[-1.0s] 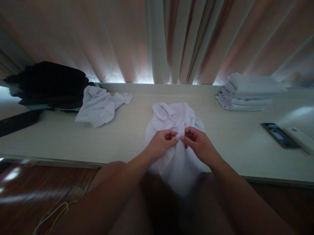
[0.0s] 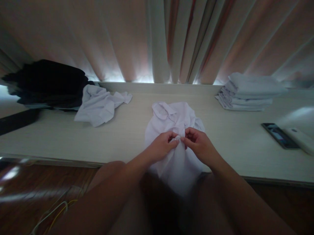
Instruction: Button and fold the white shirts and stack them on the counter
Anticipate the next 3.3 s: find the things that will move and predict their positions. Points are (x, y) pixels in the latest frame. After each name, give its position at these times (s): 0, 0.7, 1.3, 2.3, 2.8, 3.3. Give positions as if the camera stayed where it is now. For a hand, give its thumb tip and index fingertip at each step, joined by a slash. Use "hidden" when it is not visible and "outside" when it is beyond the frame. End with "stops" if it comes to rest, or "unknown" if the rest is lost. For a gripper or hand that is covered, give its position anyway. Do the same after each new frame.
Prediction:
white button-up collared shirt: (177, 145) (178, 145) (180, 148) (178, 147) (173, 145) (166, 152)
left hand: (179, 142)/(181, 143) (181, 140)/(180, 139) (184, 146)/(178, 144) (178, 140)/(171, 146) (157, 131)/(154, 129) unknown
right hand: (181, 139)/(183, 140) (183, 137)/(185, 139) (185, 143)/(189, 140) (185, 142)/(190, 138) (191, 133)/(191, 130) (189, 137)/(190, 138)

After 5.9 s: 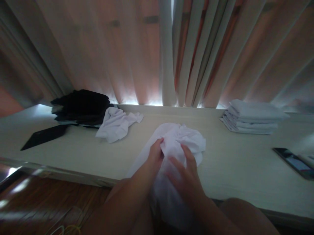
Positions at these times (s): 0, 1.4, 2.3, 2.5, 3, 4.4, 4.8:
white button-up collared shirt: (168, 160) (178, 165) (179, 169) stops
right hand: (168, 171)/(169, 158) (195, 158)/(191, 160) (188, 158)/(186, 155) (188, 157)/(186, 156) (188, 158)/(188, 157) stops

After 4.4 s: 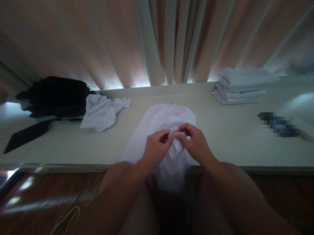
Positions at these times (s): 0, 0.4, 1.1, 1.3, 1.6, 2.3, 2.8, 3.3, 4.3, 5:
left hand: (174, 137)/(176, 134) (172, 139)/(173, 127) (173, 141)/(176, 125) (173, 141)/(178, 125) (174, 141)/(181, 127) (174, 139)/(173, 131) (176, 140)/(175, 132) (175, 136)/(174, 136) (176, 138)/(173, 139) (174, 139)/(173, 141)
right hand: (176, 134)/(176, 131) (176, 135)/(177, 133) (177, 138)/(178, 135) (177, 139)/(178, 135) (176, 140)/(176, 136) (176, 136)/(177, 134) (178, 136)/(177, 134) (180, 137)/(177, 136) (180, 137)/(178, 139) (178, 138)/(174, 139)

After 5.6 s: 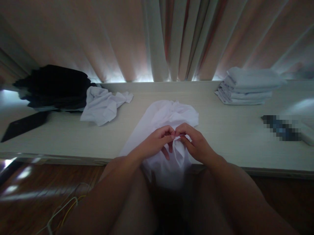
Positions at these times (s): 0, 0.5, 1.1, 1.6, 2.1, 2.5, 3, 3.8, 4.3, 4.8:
left hand: (178, 137)/(176, 139) (176, 136)/(173, 140) (177, 133)/(175, 136) (178, 133)/(175, 136) (178, 133)/(175, 137) (178, 133)/(177, 137) (177, 132)/(178, 133) (177, 139)/(177, 142) (162, 130)/(162, 131) unknown
right hand: (180, 136)/(176, 138) (177, 139)/(175, 139) (182, 136)/(178, 134) (182, 134)/(180, 135) (183, 135)/(180, 135) (184, 135)/(181, 137) (183, 134)/(181, 135) (175, 140)/(177, 140) (193, 125)/(194, 126) (187, 126)/(188, 120)

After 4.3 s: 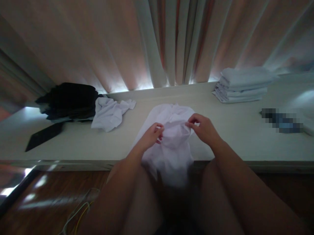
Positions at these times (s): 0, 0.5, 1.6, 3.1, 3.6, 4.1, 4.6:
white button-up collared shirt: (168, 142) hidden (175, 141) stops
right hand: (189, 124)/(191, 125) (184, 125)/(185, 119) (178, 125)/(178, 129) (177, 136)/(174, 136) (173, 136)/(171, 131) (174, 131)/(174, 132) (173, 134)/(174, 135)

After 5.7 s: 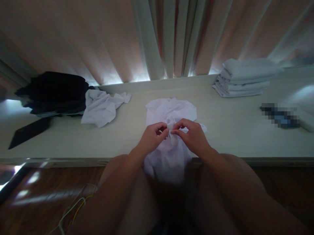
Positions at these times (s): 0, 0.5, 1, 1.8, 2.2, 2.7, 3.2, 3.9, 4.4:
left hand: (169, 131)/(169, 135) (170, 130)/(169, 135) (170, 130)/(168, 136) (172, 131)/(172, 131) (171, 133)/(173, 129) (171, 130)/(171, 125) (170, 131)/(168, 131) (172, 132)/(171, 132) (173, 135)/(173, 134)

